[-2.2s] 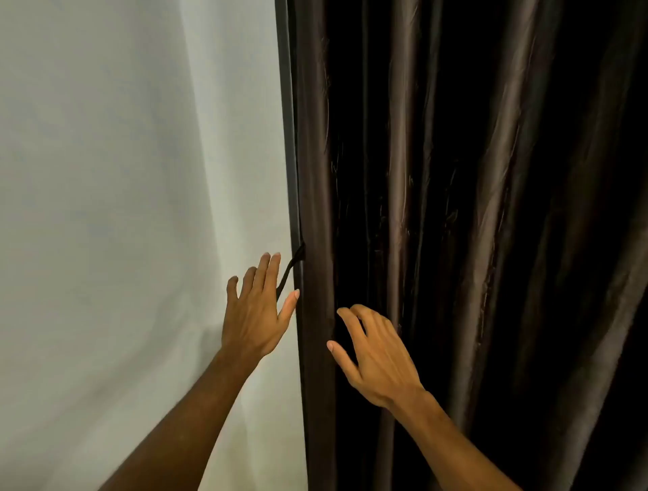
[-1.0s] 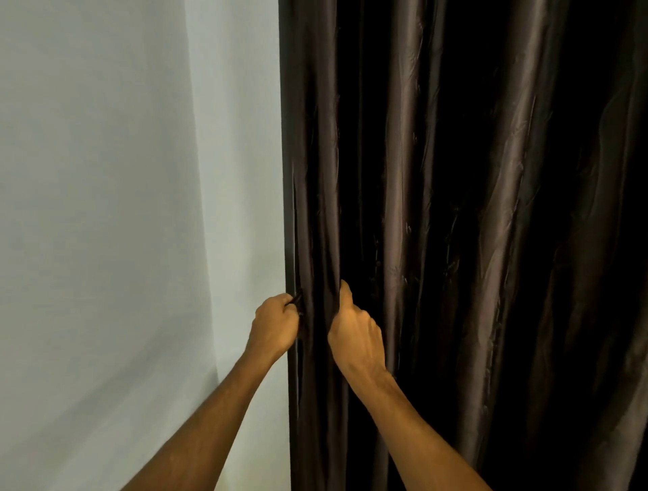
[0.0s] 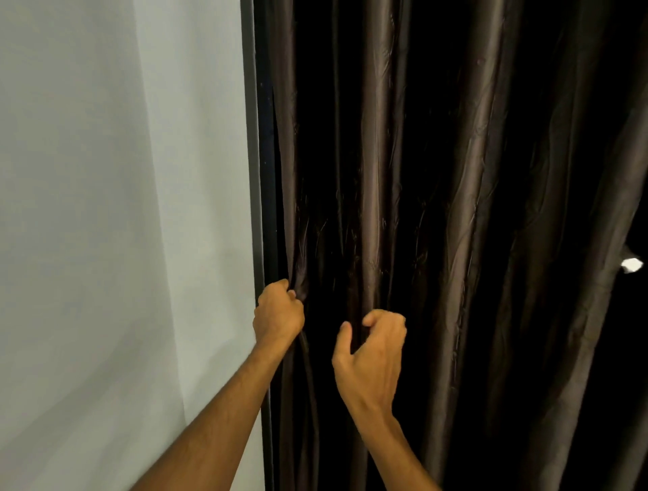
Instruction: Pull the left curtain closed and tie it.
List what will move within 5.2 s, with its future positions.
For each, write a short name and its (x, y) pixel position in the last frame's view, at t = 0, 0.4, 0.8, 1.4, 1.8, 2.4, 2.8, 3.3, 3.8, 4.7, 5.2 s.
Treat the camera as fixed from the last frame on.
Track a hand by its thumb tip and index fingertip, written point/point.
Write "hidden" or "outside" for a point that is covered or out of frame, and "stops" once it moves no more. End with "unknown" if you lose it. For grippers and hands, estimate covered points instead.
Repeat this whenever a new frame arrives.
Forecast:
dark brown curtain panel: (440, 243) (459, 242) (484, 244) (504, 256) (512, 252) (572, 238) (566, 247) (514, 255) (501, 228) (530, 224) (507, 217)
left hand: (287, 291)/(295, 303) (322, 297)/(329, 308) (356, 292)/(350, 300) (364, 292)/(359, 301) (370, 297)/(364, 304) (414, 302)/(397, 300) (398, 301)/(388, 303) (401, 299)/(391, 300) (419, 299)/(407, 291) (441, 304)/(421, 281) (452, 302)/(427, 286)
right hand: (345, 325)/(361, 319) (352, 339)/(364, 295) (336, 338)/(338, 322) (442, 344)/(495, 337) (460, 346)/(474, 322) (393, 362)/(390, 349) (442, 357)/(448, 346) (532, 364)/(608, 362) (485, 349)/(506, 327) (451, 358)/(459, 335) (408, 364)/(426, 317)

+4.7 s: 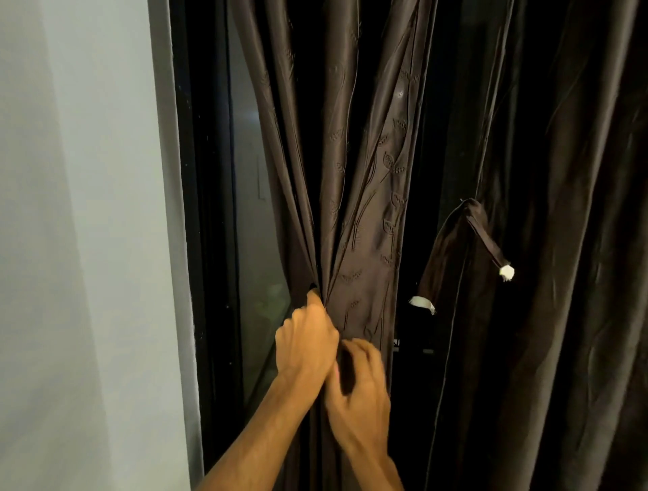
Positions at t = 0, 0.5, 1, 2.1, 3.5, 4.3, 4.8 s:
dark brown curtain panel: (339, 228) (322, 221) (313, 219) (318, 207) (327, 205) (321, 212) (317, 214)
brown fabric tieback: hidden hidden (265, 285) (311, 349) (334, 312) (332, 310) (317, 316)
left hand: (320, 306)/(309, 283) (329, 304)/(313, 288) (345, 267)/(291, 282) (348, 272)/(333, 298) (338, 291)/(345, 317) (340, 311)/(339, 316) (327, 321)/(330, 325)
right hand: (326, 359)/(339, 336) (283, 365)/(318, 319) (287, 360)/(303, 328) (354, 277)/(347, 293) (337, 315)/(320, 333) (348, 313)/(340, 303) (323, 300)/(320, 301)

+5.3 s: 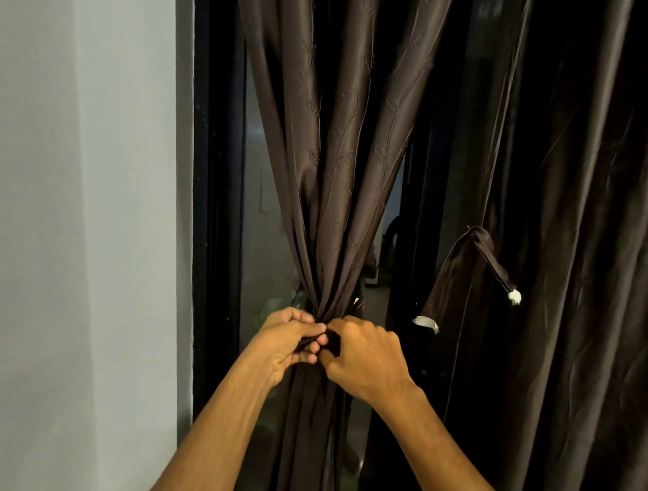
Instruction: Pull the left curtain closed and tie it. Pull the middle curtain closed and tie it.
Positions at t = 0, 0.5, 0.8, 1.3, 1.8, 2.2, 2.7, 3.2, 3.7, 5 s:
dark brown curtain panel: (565, 253) (565, 253) (565, 253) (565, 253) (565, 253) (565, 253) (565, 253) outside outside outside
brown fabric tieback: (326, 336) (328, 330) (332, 329) (327, 317) (332, 317) (328, 314) stops
brown tieback with white ends: (477, 235) (477, 235) (477, 235) (477, 235) (477, 235) (477, 235) (514, 243) (490, 240) (526, 238) hidden
left hand: (325, 331)/(317, 322) (316, 327)/(322, 327) (317, 330)/(324, 330) (292, 309)/(298, 315) (317, 330)/(307, 348) (387, 339)/(380, 367) (507, 260)/(499, 265) (491, 243)/(488, 249) (513, 240)/(517, 236) (603, 240)/(598, 249)
right hand: (321, 341)/(324, 328) (334, 338)/(333, 318) (342, 331)/(336, 335) (372, 321)/(366, 329) (383, 346)/(367, 352) (438, 358)/(432, 362) (570, 316)/(587, 306) (550, 293)/(550, 258) (502, 284)/(505, 256) (581, 288)/(568, 272)

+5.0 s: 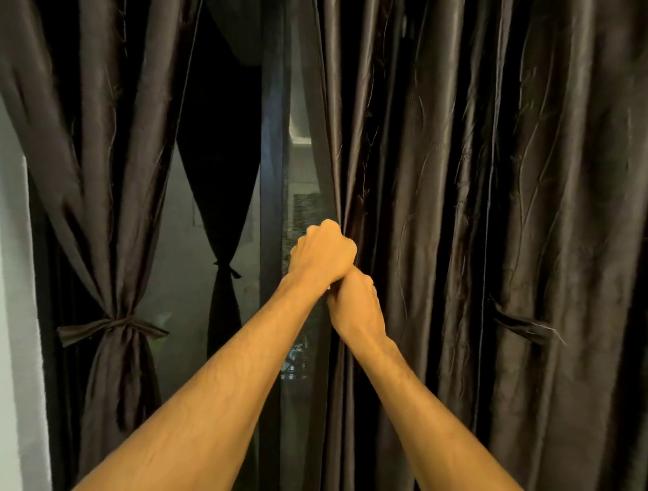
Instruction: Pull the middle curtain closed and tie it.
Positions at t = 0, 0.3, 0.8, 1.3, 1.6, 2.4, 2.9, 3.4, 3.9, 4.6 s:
dark brown curtain panel: (410, 238) (414, 244) (413, 242) (429, 230) (422, 232) (388, 226) (366, 192) (362, 185) (360, 191) (363, 192)
brown tieback with white ends: hidden hidden hidden hidden hidden hidden hidden (327, 237) (360, 277) (370, 274)
left hand: (338, 238)/(335, 247) (341, 232)/(333, 235) (345, 239)/(347, 246) (384, 234)/(376, 242) (391, 229)/(382, 244) (374, 231)/(373, 245) (375, 235)/(365, 236) (399, 210)/(354, 234) (407, 209)/(375, 236) (408, 212)/(384, 236)
right hand: (336, 283)/(333, 270) (342, 285)/(336, 264) (427, 255)/(461, 240) (374, 264)/(374, 247) (377, 281)/(375, 242) (439, 272)/(438, 261) (362, 294)/(362, 300) (363, 299)/(358, 286) (376, 295)/(360, 265) (381, 276)/(373, 267)

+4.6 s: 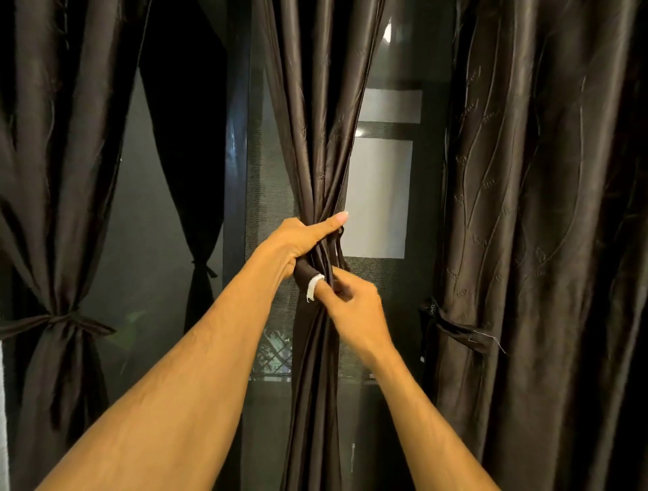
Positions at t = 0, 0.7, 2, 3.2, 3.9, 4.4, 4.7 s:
dark brown curtain panel: (320, 192) (328, 181) (333, 181) stops
brown tieback with white ends: (310, 275) (315, 285) (330, 248) (327, 233) (323, 249) (329, 236) (331, 232)
left hand: (348, 214)/(330, 237) (352, 206)/(318, 239) (341, 223)/(334, 248) (331, 239)/(330, 239) (321, 237)/(316, 239) (304, 233)/(329, 235) (311, 231)/(328, 245)
right hand: (316, 278)/(309, 268) (347, 228)/(333, 245) (331, 249)/(316, 261) (334, 223)/(327, 219) (311, 254)/(326, 246) (335, 244)/(339, 225) (339, 234)/(343, 228)

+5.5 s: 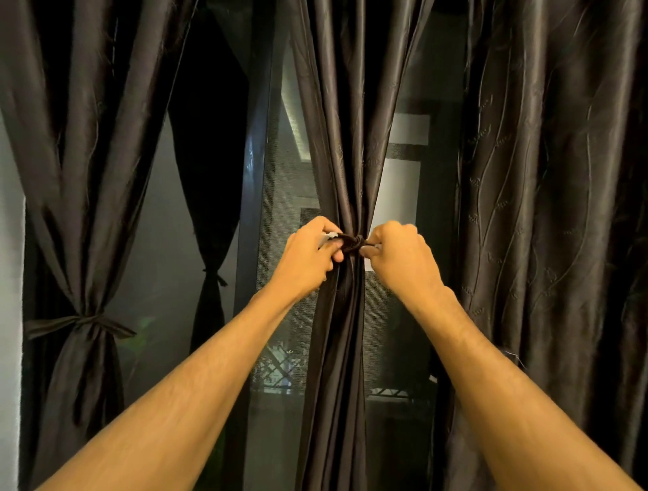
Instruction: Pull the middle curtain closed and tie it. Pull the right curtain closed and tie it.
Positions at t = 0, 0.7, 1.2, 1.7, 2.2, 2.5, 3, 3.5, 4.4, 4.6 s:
dark brown curtain panel: (351, 202) (342, 208) (338, 222) stops
dark brown curtain panel: (555, 243) (555, 243) (555, 243) (555, 243) outside (624, 298) (640, 297) outside outside outside
brown tieback with white ends: (351, 243) (342, 244) (336, 242) stops
brown tieback with loose thread: (511, 359) (511, 359) (511, 359) (511, 359) (465, 332) hidden hidden hidden hidden hidden
left hand: (337, 240)/(342, 241) (308, 243)/(306, 248) (374, 286)/(368, 301) (448, 317)/(439, 336) (442, 329)/(456, 331) (449, 325)/(455, 333) (446, 311)/(438, 313) (491, 329)/(487, 324) (513, 326)/(504, 328) (512, 326)/(511, 330)
right hand: (364, 244)/(371, 248) (381, 252)/(383, 258) (410, 278)/(414, 286) (500, 312)/(508, 324) (496, 334)/(489, 333) (446, 346)/(462, 308) (478, 345)/(473, 323) (551, 353)/(550, 331) (595, 357)/(616, 358) (618, 359)/outside

